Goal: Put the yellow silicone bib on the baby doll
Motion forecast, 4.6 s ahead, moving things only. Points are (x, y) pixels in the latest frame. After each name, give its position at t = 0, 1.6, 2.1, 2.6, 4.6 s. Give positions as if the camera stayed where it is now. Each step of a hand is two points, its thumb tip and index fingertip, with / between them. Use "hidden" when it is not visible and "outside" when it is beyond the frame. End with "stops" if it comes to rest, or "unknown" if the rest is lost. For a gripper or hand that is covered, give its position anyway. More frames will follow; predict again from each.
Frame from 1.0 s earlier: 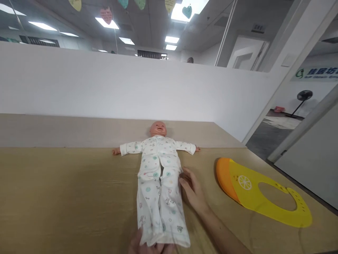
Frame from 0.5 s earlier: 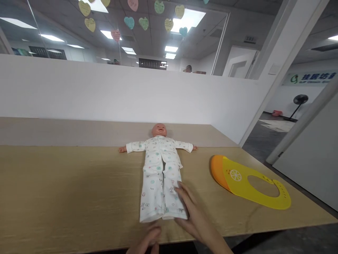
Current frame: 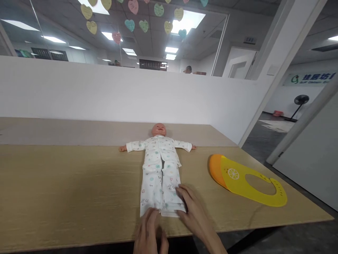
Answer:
yellow silicone bib with orange pocket: (236, 175) (236, 175) (232, 166) (227, 157) (160, 146)

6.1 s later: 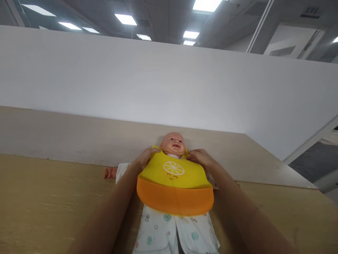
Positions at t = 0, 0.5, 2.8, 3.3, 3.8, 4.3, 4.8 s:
yellow silicone bib with orange pocket: (173, 172) (174, 173) (174, 179) stops
baby doll in white pajamas: (175, 218) (175, 218) (176, 224) (175, 224) (176, 225) stops
left hand: (161, 152)/(165, 154) (160, 151)/(163, 152) (160, 151)/(160, 150) (158, 144)/(162, 142) (161, 148)/(161, 146) (161, 147)/(160, 149) (161, 146)/(160, 149)
right hand: (190, 155)/(190, 156) (185, 149)/(188, 149) unknown

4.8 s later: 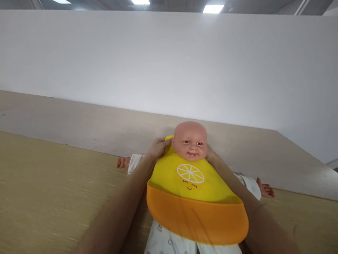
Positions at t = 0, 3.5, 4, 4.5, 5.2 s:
yellow silicone bib with orange pocket: (191, 179) (192, 180) (192, 180) (190, 178) (185, 173)
left hand: (176, 140)/(174, 143) (175, 147)/(166, 151) (172, 144)/(169, 144) (173, 142)/(176, 141) (171, 141)/(173, 145)

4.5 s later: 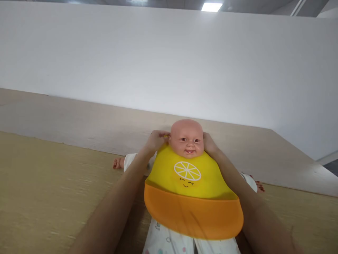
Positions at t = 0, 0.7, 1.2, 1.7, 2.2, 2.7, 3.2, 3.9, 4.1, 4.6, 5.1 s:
yellow silicone bib with orange pocket: (187, 176) (183, 171) (182, 168) (185, 169) (184, 161) stops
baby doll in white pajamas: (191, 229) (190, 225) (188, 216) stops
left hand: (171, 140)/(174, 139) (169, 140)/(171, 144) (168, 139)/(169, 137) (166, 163)/(165, 157) (165, 153)/(166, 153) (131, 172)/(141, 162) (126, 187)/(134, 173) unknown
right hand: (194, 138)/(192, 139) (195, 143)/(191, 138) (197, 146)/(193, 145) (211, 168)/(207, 161) (207, 162)/(205, 160) (239, 191)/(230, 177) (247, 200)/(239, 183) outside outside outside outside

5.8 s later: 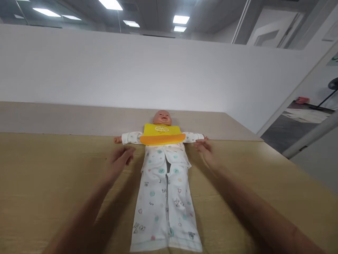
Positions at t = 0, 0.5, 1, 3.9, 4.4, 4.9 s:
yellow silicone bib with orange pocket: (162, 131) (162, 131) (164, 137) outside outside outside
baby doll in white pajamas: (165, 155) (165, 155) (167, 161) outside outside outside
left hand: (134, 149)/(135, 153) (149, 119)/(150, 121) (149, 120)/(153, 121) (154, 199)/(155, 175) (156, 206)/(163, 198) (150, 195)/(153, 182)
right hand: (196, 145)/(195, 144) (178, 120)/(175, 123) (176, 122)/(172, 122) unknown

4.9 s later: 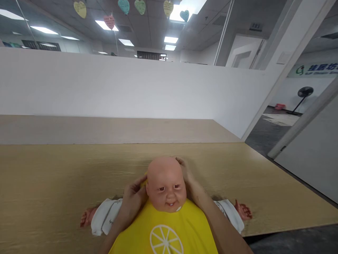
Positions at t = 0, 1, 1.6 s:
yellow silicone bib with orange pocket: (166, 241) (165, 234) (164, 236)
left hand: (153, 185)/(154, 177) (150, 186)/(155, 186) (143, 178)/(135, 159)

